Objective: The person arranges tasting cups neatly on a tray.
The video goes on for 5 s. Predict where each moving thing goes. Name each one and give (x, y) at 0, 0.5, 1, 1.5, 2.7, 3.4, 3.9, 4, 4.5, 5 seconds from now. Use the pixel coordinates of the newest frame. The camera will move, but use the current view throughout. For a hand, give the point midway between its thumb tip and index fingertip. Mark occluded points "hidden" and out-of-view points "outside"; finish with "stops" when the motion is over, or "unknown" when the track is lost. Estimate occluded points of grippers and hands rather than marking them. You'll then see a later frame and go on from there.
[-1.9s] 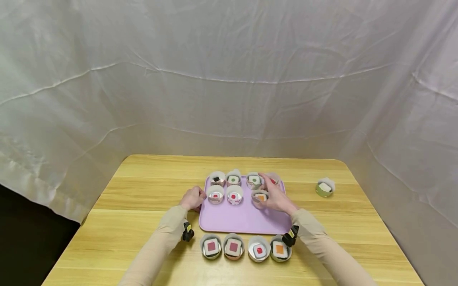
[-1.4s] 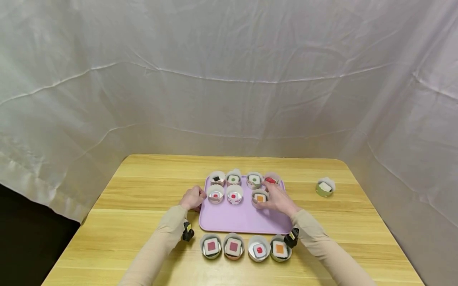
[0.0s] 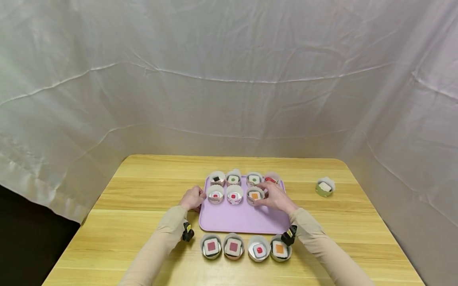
right hand: (256, 195) (256, 195) (256, 195) (266, 189) (326, 180) (326, 184) stops

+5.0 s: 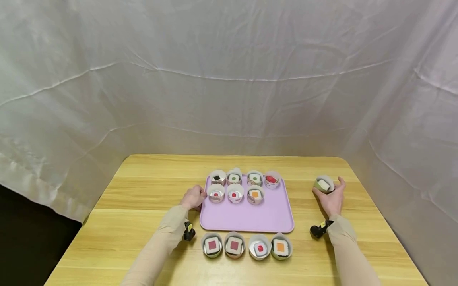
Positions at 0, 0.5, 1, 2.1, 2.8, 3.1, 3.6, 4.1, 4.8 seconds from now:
tasting cup with plain white sushi piece: (324, 185) (318, 185) (307, 183) (288, 186) (281, 190) (278, 192) (276, 193) stops
right hand: (329, 183) (323, 182) (309, 180) (287, 186) (280, 191) (277, 192) (275, 193) stops

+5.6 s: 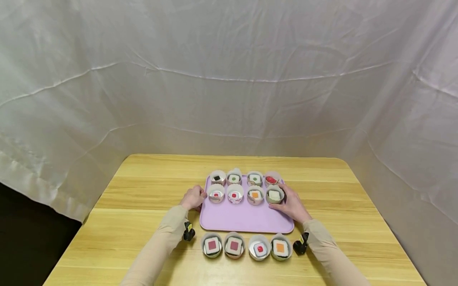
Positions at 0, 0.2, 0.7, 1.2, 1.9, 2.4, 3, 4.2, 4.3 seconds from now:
left hand: (207, 196) (207, 196) (207, 196) (207, 196) (207, 196) (207, 197) (203, 195) (206, 234) (208, 237)
right hand: (274, 195) (274, 195) (275, 191) (291, 183) (286, 193) stops

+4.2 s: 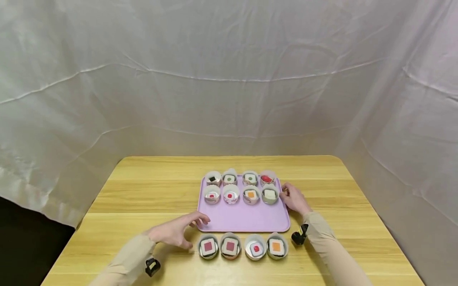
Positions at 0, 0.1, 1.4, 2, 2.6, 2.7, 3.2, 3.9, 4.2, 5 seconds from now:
greenish tasting cup with maroon-centered sushi piece: (208, 247) (208, 247) (208, 247) (208, 245) (207, 231) (207, 229) (208, 219) (211, 216) stops
left hand: (202, 235) (204, 238) (214, 249) (214, 247) (212, 232) (212, 230) (213, 221) (216, 218) stops

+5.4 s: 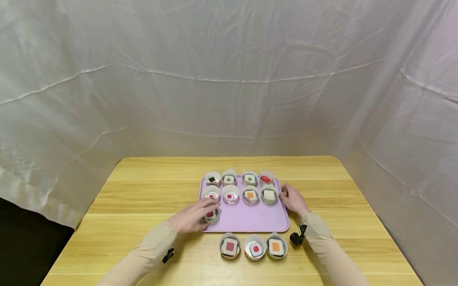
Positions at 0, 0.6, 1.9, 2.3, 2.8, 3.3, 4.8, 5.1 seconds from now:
left hand: (216, 215) (216, 216) (216, 216) (219, 229) (225, 241) (231, 244) stops

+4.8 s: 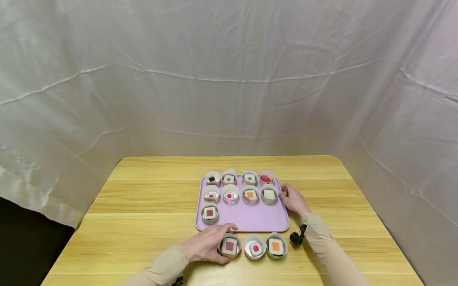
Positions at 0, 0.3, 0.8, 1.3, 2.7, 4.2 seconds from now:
pinkish tasting cup with maroon-centered sushi piece: (230, 246) (229, 244) (229, 236) (229, 227) (231, 212) (230, 211)
left hand: (234, 245) (234, 243) (234, 236) (234, 224) (234, 209) (234, 211)

